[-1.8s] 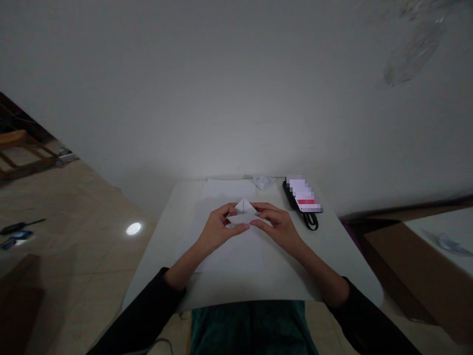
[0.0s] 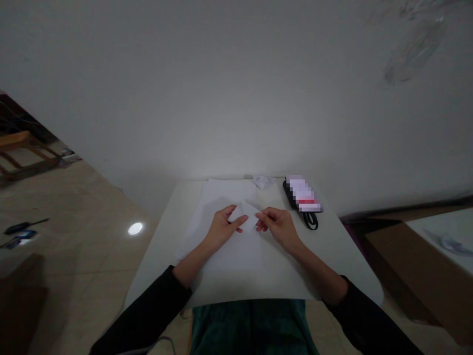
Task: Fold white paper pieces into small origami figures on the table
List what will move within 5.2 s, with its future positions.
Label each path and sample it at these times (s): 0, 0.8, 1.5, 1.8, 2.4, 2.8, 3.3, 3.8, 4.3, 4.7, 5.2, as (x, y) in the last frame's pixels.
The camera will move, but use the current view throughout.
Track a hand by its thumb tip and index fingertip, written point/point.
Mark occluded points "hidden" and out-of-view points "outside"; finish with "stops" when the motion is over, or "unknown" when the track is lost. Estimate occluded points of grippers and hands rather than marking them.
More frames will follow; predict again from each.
left hand: (248, 216)/(247, 212) (245, 213)/(238, 201) (252, 219)/(247, 229) (254, 219)/(250, 227) (246, 213)/(242, 203) (246, 215)/(247, 213) (241, 212)/(245, 214) (237, 213)/(244, 209) (248, 218)/(245, 213) (248, 217)/(243, 215) (246, 218)/(240, 210)
right hand: (256, 212)/(257, 222) (251, 217)/(259, 234) (254, 215)/(256, 223) (255, 212)/(257, 221) (256, 213)/(254, 198) (254, 218)/(250, 212) (261, 209)/(258, 208) (264, 212)/(255, 208) (261, 217)/(254, 220) (254, 219)/(250, 221) (253, 220)/(245, 223)

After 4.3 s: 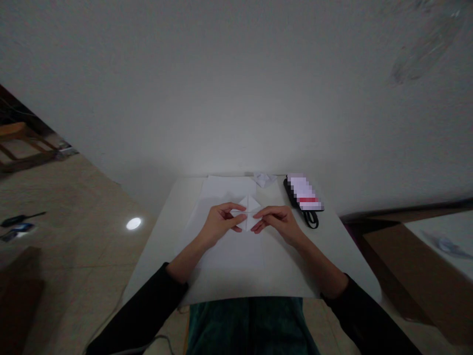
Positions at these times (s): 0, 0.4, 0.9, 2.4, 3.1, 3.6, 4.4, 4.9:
left hand: (248, 216)/(245, 211) (248, 215)/(244, 212) (247, 216)/(241, 207) (248, 217)/(247, 215) (242, 208)/(242, 213) (237, 211)/(240, 209) (241, 210)/(239, 213) (245, 210)/(235, 217)
right hand: (262, 215)/(255, 219) (255, 218)/(251, 219) (253, 218)/(245, 221) (249, 223)/(246, 225) (253, 216)/(246, 217) (260, 215)/(255, 210) (262, 209)/(261, 210) (261, 207)/(264, 209)

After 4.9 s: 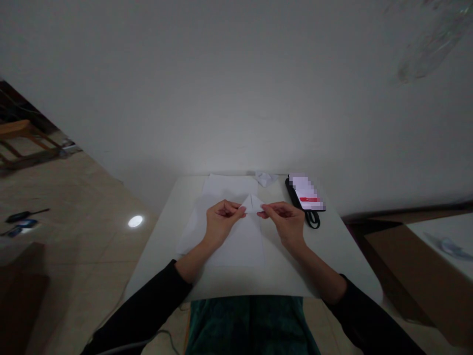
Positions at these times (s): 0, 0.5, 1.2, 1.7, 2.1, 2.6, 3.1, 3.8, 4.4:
white folded origami paper: (251, 205) (250, 207) (245, 213) (249, 211) (252, 204) (253, 213) (253, 212) (255, 208) (253, 203)
left hand: (246, 209)/(237, 215) (249, 211)/(240, 199) (252, 217)/(246, 220) (250, 213)/(245, 222) (241, 203)/(246, 212) (242, 206)/(245, 207) (242, 204)/(235, 202) (240, 205)/(235, 206) (239, 203)/(237, 202)
right hand: (263, 206)/(265, 208) (264, 208)/(275, 211) (256, 213)/(259, 209) (259, 212)/(262, 226) (264, 207)/(263, 219) (254, 224)/(259, 237) (260, 218)/(258, 227) (268, 211)/(264, 225) (267, 209)/(264, 224)

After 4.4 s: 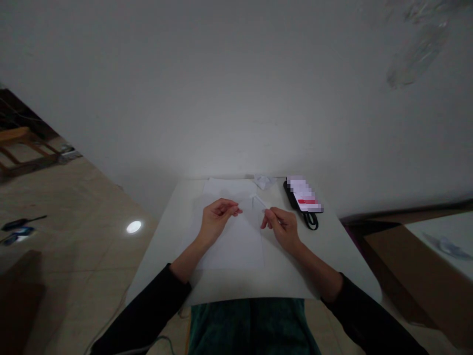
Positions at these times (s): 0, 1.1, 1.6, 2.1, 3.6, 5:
white folded origami paper: (253, 206) (253, 204) (251, 204) (246, 212) (251, 221) (250, 216)
left hand: (239, 206)/(236, 205) (238, 205)/(236, 204) (241, 206)/(237, 197) (252, 215)/(249, 225) (241, 209)/(245, 225) (252, 225)/(255, 208)
right hand: (267, 211)/(263, 226) (266, 208)/(265, 224) (263, 208)/(261, 224) (253, 216)/(254, 232) (259, 213)/(262, 232) (253, 220)/(253, 211)

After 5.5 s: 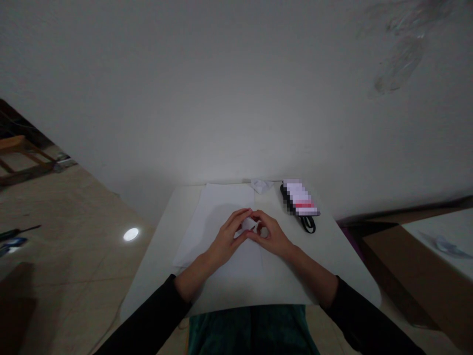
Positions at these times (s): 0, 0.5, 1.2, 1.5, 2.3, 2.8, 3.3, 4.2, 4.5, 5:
left hand: (250, 233)/(253, 212) (249, 224)/(249, 209) (247, 230)/(252, 209) (240, 225)/(243, 213) (247, 225)/(248, 219) (249, 225)/(244, 210) (247, 225)/(244, 229) (244, 224)/(249, 220) (247, 228)/(250, 220) (246, 228)/(247, 223)
right hand: (247, 236)/(246, 218) (246, 232)/(248, 219) (254, 227)/(251, 216) (254, 222)/(252, 219) (251, 223)/(249, 220) (252, 222)/(256, 208) (250, 223)/(251, 227) (251, 224)/(249, 221) (253, 224)/(247, 221) (250, 228)/(245, 226)

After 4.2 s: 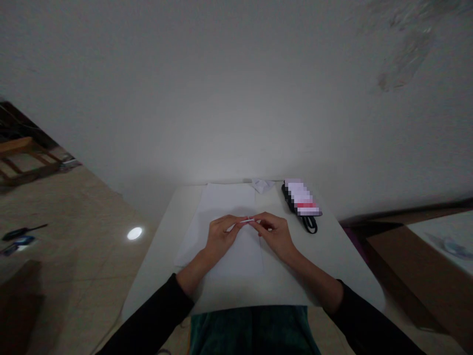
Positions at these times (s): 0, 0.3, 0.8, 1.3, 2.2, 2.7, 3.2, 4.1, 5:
left hand: (244, 224)/(249, 220) (247, 228)/(251, 220) (247, 228)/(247, 222) (245, 231)/(250, 224) (240, 237)/(248, 226) (240, 230)/(247, 223) (242, 237)/(244, 224) (242, 224)/(238, 221) (238, 224)/(234, 225)
right hand: (251, 223)/(250, 221) (253, 224)/(248, 220) (251, 228)/(245, 226) (253, 225)/(250, 226) (253, 234)/(246, 231) (253, 231)/(247, 231) (253, 230)/(244, 230) (252, 230)/(244, 229) (251, 225)/(249, 226)

